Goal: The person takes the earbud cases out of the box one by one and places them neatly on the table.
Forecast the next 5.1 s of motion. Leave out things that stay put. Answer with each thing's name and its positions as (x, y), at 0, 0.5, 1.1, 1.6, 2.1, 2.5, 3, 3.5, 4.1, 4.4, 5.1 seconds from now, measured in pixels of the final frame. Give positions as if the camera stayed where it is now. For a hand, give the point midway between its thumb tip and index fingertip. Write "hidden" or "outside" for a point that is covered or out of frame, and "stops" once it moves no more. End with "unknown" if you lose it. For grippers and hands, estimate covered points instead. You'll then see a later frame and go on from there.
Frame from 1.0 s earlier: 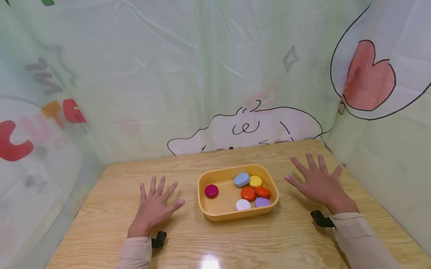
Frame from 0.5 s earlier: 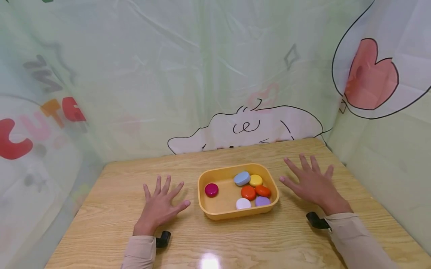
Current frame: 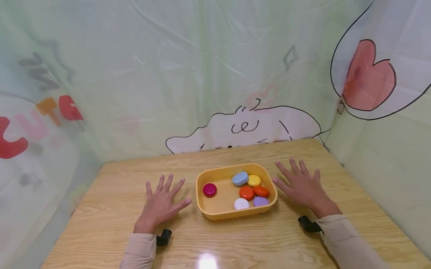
left hand: (198, 189) (198, 188) (202, 174) (215, 172) (223, 175) (231, 174) (236, 176) (236, 180) (229, 183) stops

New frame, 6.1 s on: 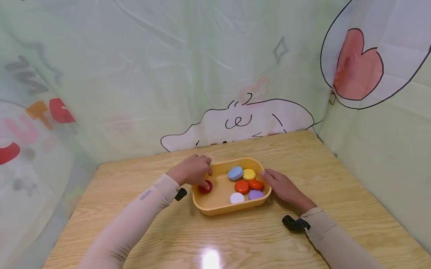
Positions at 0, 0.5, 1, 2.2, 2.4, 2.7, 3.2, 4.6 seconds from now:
magenta round earbud case: (205, 187) (206, 185) (206, 185) (214, 183) (215, 180) (215, 175) (214, 173) (176, 176)
left hand: (220, 182) (220, 184) (218, 188) (227, 185) (228, 183) (229, 177) (228, 173) (191, 174)

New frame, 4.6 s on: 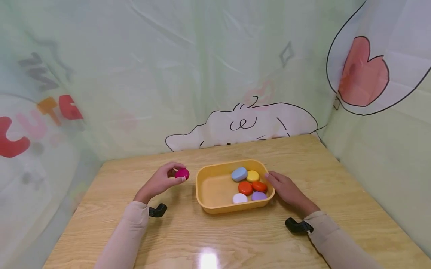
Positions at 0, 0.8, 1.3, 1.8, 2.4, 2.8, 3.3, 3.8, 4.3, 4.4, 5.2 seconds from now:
magenta round earbud case: (182, 175) (166, 185) (167, 188) stops
left hand: (196, 173) (180, 184) (180, 185) (181, 178) (201, 167) (218, 166) (238, 174) (247, 190) (250, 199) stops

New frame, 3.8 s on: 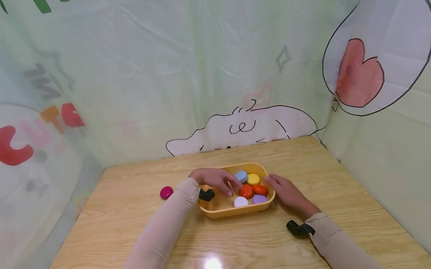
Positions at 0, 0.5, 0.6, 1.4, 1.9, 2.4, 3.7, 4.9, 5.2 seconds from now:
white round earbud case: (240, 203) (241, 203) (242, 203) (239, 203) (240, 201) (237, 190) (213, 172) (186, 173) (181, 177)
left hand: (247, 193) (250, 202) (251, 203) (250, 205) (251, 203) (249, 191) (226, 172) (198, 172) (194, 175)

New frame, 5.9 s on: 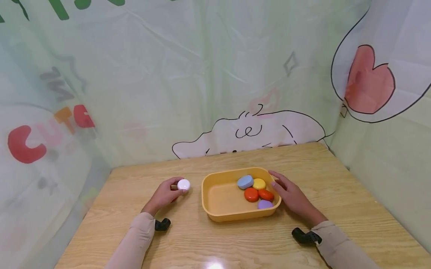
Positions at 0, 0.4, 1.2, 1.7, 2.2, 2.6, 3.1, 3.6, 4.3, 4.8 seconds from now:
left hand: (196, 185) (197, 187) (197, 191) (195, 177) (209, 171) (220, 171) (236, 172) (251, 184) (261, 191) (264, 196)

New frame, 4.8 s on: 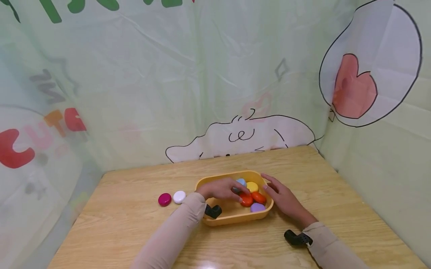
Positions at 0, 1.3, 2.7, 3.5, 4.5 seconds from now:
orange-red round earbud case: (246, 200) (244, 203) (234, 190) (214, 189) (198, 188)
left hand: (256, 198) (254, 202) (246, 190) (228, 187) (210, 186)

